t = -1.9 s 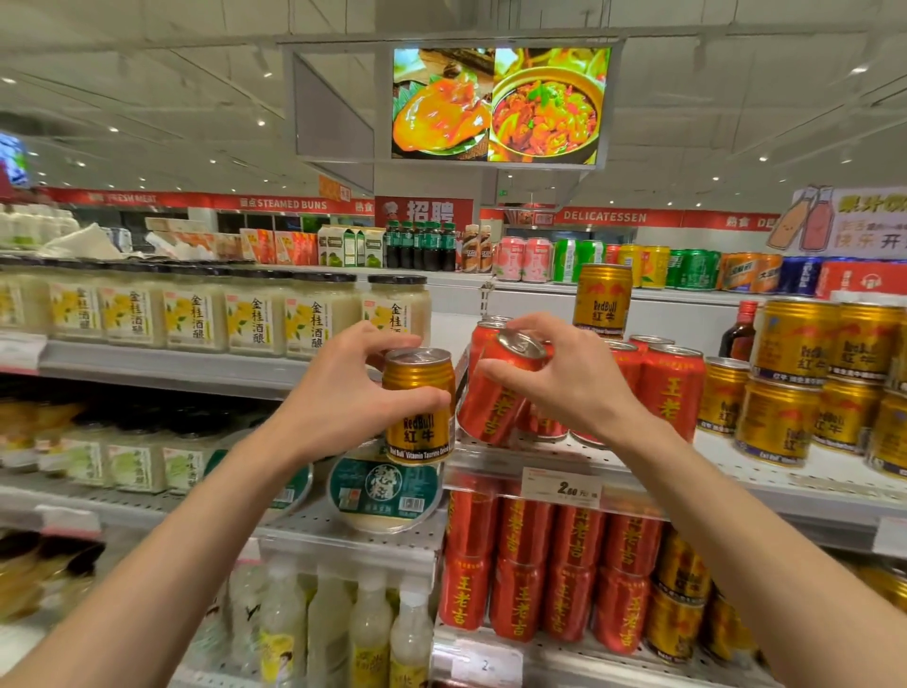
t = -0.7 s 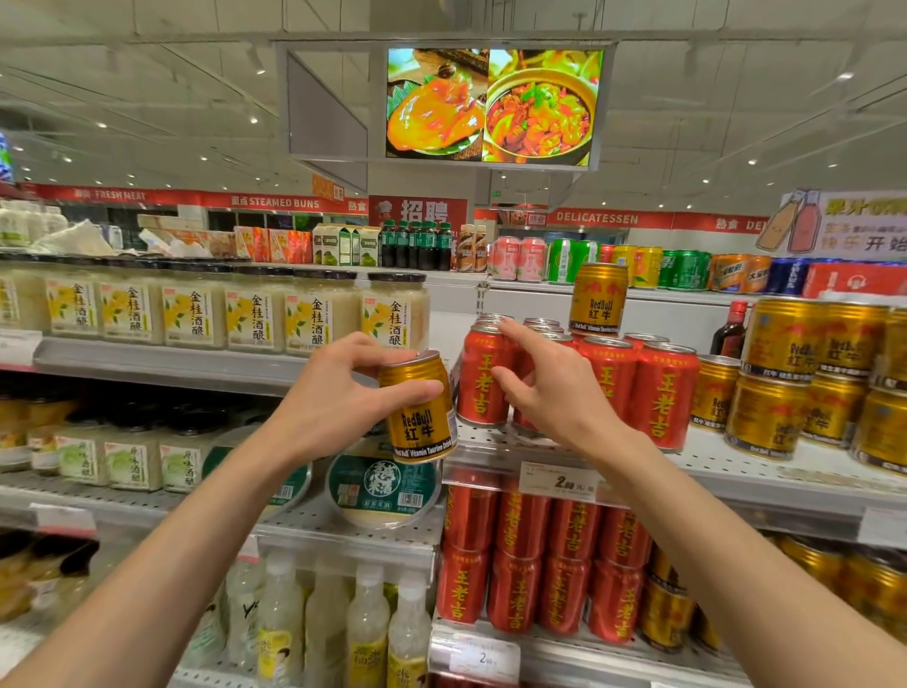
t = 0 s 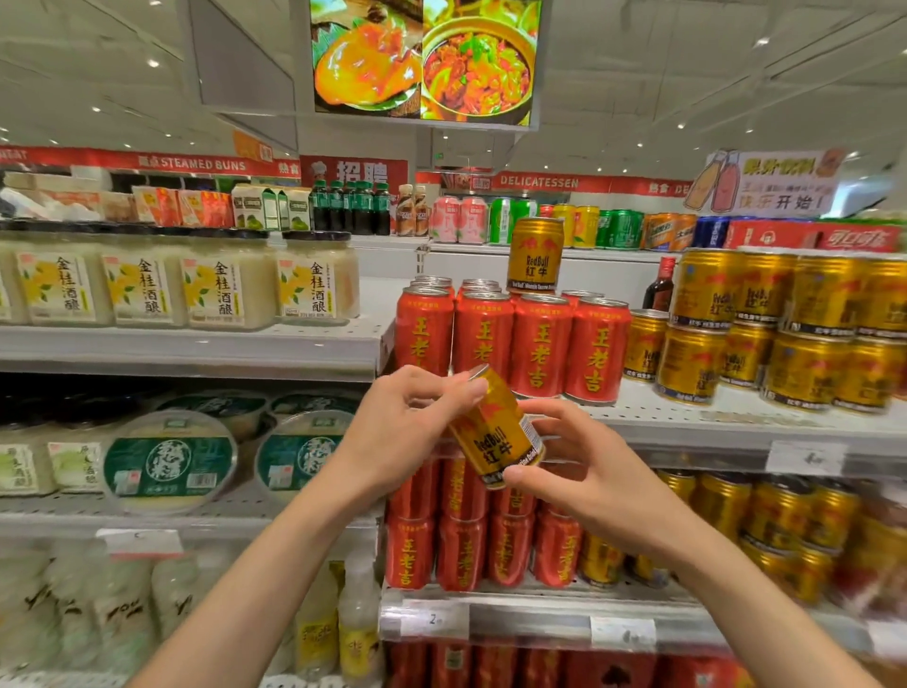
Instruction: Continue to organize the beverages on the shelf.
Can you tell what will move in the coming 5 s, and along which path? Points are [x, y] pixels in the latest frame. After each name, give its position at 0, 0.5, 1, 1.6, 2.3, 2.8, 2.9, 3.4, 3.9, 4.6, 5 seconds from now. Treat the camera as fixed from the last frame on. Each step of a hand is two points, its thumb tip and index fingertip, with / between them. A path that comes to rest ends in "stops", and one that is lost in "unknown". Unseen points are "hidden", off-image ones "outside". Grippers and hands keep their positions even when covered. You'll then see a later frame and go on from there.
gold Red Bull can: [492, 426] [673, 420] [829, 379] [787, 376] [773, 372] [758, 365] [757, 364] [757, 364] stops
left hand: [481, 386]/[486, 405] [666, 382]/[670, 392] [855, 342]/[809, 344] [830, 344]/[787, 325] [725, 349]/[679, 308] [726, 355]/[688, 306] [729, 355]/[688, 305] [732, 355]/[692, 306] [723, 444]/[727, 427] [531, 481]/[532, 472] [508, 406]/[506, 405]
right hand: [504, 474]/[510, 406] [704, 467]/[697, 399] [875, 425]/[859, 361] [811, 407]/[811, 356] [769, 402]/[817, 331] [754, 389]/[800, 317] [752, 387]/[796, 314] [756, 389]/[795, 317] [825, 465]/[822, 452] [669, 522]/[667, 524] [611, 441]/[608, 445]

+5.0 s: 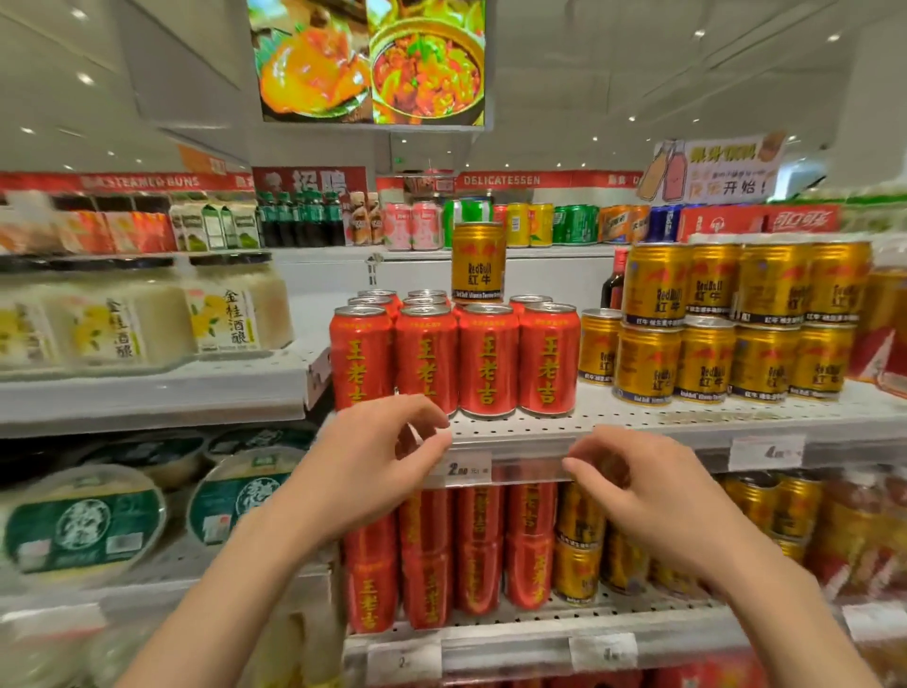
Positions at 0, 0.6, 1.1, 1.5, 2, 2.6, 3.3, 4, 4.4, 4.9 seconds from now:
gold Red Bull can: [479, 262] [479, 262] [489, 251] [540, 279] [567, 473] [752, 454] [796, 348] [741, 287] [732, 285] [719, 285]
left hand: [451, 432]/[451, 430] [431, 314]/[426, 314] [434, 314]/[428, 313] [415, 344]/[419, 322] [527, 508]/[516, 454] [740, 485]/[715, 442] [767, 396]/[752, 357] [693, 309]/[677, 222] [694, 312]/[673, 226] [692, 314]/[668, 226]
right hand: [564, 460]/[563, 463] [484, 246]/[494, 216] [478, 229]/[511, 217] [551, 249]/[588, 253] [590, 461]/[619, 480] [822, 440]/[806, 462] [841, 335]/[864, 319] [737, 272]/[754, 247] [724, 267]/[743, 250] [714, 280]/[717, 245]

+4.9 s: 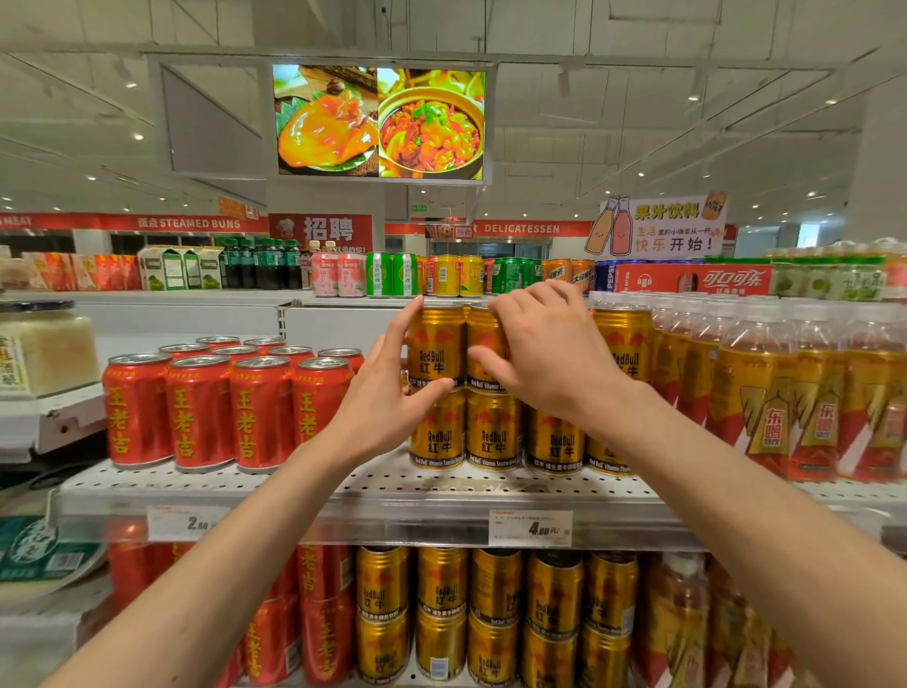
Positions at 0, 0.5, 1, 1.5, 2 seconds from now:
left hand: [452, 376]/[420, 288] [454, 378]/[410, 297] [456, 377]/[412, 329] stops
right hand: [467, 343]/[491, 307] [473, 370]/[485, 289] [482, 373]/[494, 287] [484, 372]/[495, 289] [482, 370]/[501, 293]

